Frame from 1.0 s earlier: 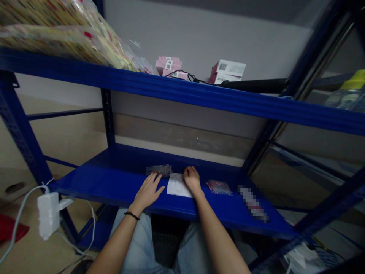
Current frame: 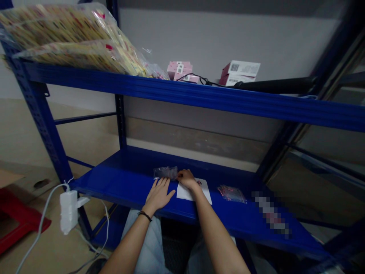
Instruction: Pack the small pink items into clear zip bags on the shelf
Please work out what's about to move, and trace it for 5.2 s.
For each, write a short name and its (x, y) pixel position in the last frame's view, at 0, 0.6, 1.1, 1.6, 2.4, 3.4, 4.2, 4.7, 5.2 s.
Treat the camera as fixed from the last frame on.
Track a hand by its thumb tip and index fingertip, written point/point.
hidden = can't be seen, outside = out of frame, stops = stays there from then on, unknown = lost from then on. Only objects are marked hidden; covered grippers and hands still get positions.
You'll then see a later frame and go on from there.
small clear zip bag: hidden hidden hidden (233, 193) (237, 193) (191, 208) (193, 215) stops
left hand: (174, 190)/(171, 178) (174, 191)/(171, 178) (173, 190)/(171, 178) (172, 190)/(169, 177) (169, 187)/(168, 177) (194, 209)/(197, 210) (193, 213)/(198, 220) (193, 215)/(196, 221) (189, 215)/(190, 222)
right hand: (177, 178)/(177, 178) (200, 179)/(197, 182) (220, 177)/(216, 176) (242, 197)/(242, 198) (247, 195)/(244, 195) (195, 212)/(194, 212) (194, 216)/(190, 211) (194, 215)/(192, 214) (198, 217)/(194, 214)

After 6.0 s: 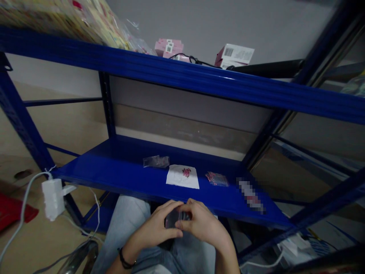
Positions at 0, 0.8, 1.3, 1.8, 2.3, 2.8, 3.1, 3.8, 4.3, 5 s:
small clear zip bag: (176, 217) (187, 198) (159, 174) (158, 158) (162, 160) hidden hidden hidden hidden hidden
small clear zip bag: hidden hidden hidden hidden hidden hidden hidden (219, 179) (207, 183) (181, 194)
handful of small pink items: hidden (190, 202) (199, 192) hidden hidden hidden hidden hidden hidden hidden
left hand: (182, 238)/(184, 204) (186, 202)/(188, 198) (166, 182)/(168, 168) (160, 161)/(158, 154) (164, 165)/(160, 154) (177, 188)/(179, 179) (178, 189)/(180, 180) (178, 190)/(179, 180) (177, 186)/(179, 177) (181, 197)/(182, 196)
right hand: (179, 224)/(177, 220) (194, 191)/(189, 190) (202, 183)/(201, 180) unknown

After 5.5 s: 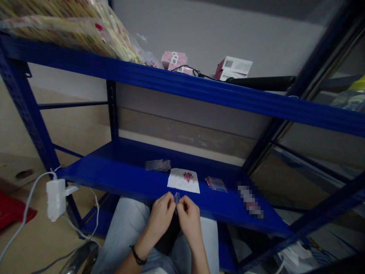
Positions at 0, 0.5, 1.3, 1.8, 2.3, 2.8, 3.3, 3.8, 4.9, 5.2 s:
small clear zip bag: (177, 199) (178, 209) (179, 215) (188, 198) (189, 202) (149, 159) (162, 165) hidden hidden hidden
small clear zip bag: hidden hidden hidden hidden hidden hidden hidden hidden (221, 182) (197, 188)
handful of small pink items: hidden hidden hidden hidden (190, 209) (201, 177) hidden hidden hidden hidden
left hand: (173, 200)/(173, 207) (173, 204)/(173, 213) (188, 230)/(187, 205) (192, 209)/(192, 192) (191, 205)/(192, 197) (154, 160)/(155, 154) (165, 172)/(161, 156) (162, 179)/(161, 167) (159, 173)/(158, 167) (194, 191)/(195, 191)
right hand: (180, 203)/(181, 210) (182, 207)/(177, 213) (182, 218)/(180, 217) (199, 192)/(197, 190) (192, 196)/(190, 199) (205, 168)/(204, 169) (193, 164)/(192, 170) (200, 163)/(197, 165) (229, 184)/(228, 184) (194, 192)/(193, 194)

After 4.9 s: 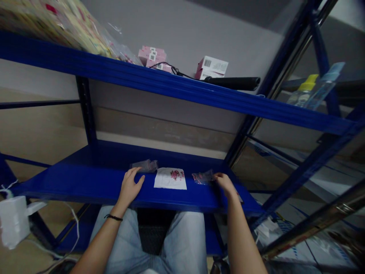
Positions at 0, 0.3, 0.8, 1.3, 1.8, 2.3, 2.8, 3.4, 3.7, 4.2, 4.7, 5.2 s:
small clear zip bag: (206, 177) (182, 185) (166, 200) (168, 201) (171, 200) (168, 204) (167, 206) (163, 218) (163, 214) (177, 194) (179, 193) (138, 161)
handful of small pink items: hidden hidden hidden hidden hidden hidden hidden hidden hidden hidden (180, 202) (190, 170)
left hand: (144, 175)/(143, 169) (179, 189)/(181, 189) (166, 196)/(166, 203) (167, 199)/(170, 200) (171, 204)/(171, 205) (161, 201)/(162, 209) (171, 214)/(173, 198) (171, 225)/(170, 202) (171, 223)/(169, 201) (178, 204)/(179, 191) (178, 197)/(182, 189) (142, 163)/(141, 155)
right hand: (213, 177)/(212, 178) (180, 189)/(179, 192) (165, 201)/(166, 207) (168, 197)/(167, 203) (170, 202)/(168, 207) (173, 202)/(172, 202) (171, 208)/(168, 210) (166, 218)/(165, 219) (168, 214)/(163, 215) (184, 187)/(179, 186) (183, 190)/(181, 188) (192, 163)/(191, 162)

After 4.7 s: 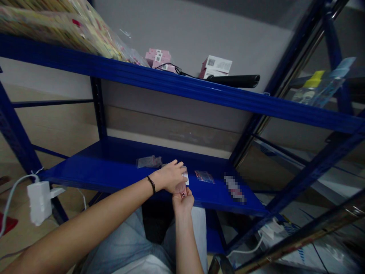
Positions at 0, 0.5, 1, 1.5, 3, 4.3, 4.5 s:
small clear zip bag: (181, 186) (144, 156) (155, 161) hidden hidden hidden hidden
small clear zip bag: hidden hidden hidden hidden (165, 183) (168, 192) (166, 190)
handful of small pink items: (182, 196) (193, 167) hidden hidden hidden hidden hidden
left hand: (180, 190)/(184, 183) (148, 158)/(147, 151) (159, 170)/(156, 158) (159, 177)/(161, 167) (169, 186)/(167, 187) (170, 188)/(168, 192) (167, 187)/(166, 195)
right hand: (185, 185)/(184, 183) (195, 161)/(194, 159) (186, 156)/(186, 162) (188, 156)/(184, 159) (167, 187)/(167, 192) (169, 189)/(168, 195) (168, 189)/(167, 196)

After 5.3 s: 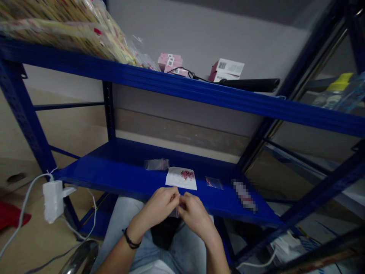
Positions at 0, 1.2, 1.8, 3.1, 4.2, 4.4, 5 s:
small clear zip bag: (179, 209) (193, 196) (150, 157) hidden hidden hidden hidden
handful of small pink items: hidden (192, 203) (206, 174) hidden hidden hidden hidden
left hand: (178, 198)/(180, 202) (192, 199)/(196, 196) (154, 160)/(154, 154) (172, 185)/(175, 179) (176, 150)/(176, 148) (174, 150)/(173, 148) (175, 154)/(177, 154)
right hand: (180, 206)/(178, 210) (194, 190)/(193, 188) (209, 164)/(210, 168) (192, 157)/(189, 163) (195, 165)/(191, 166) stops

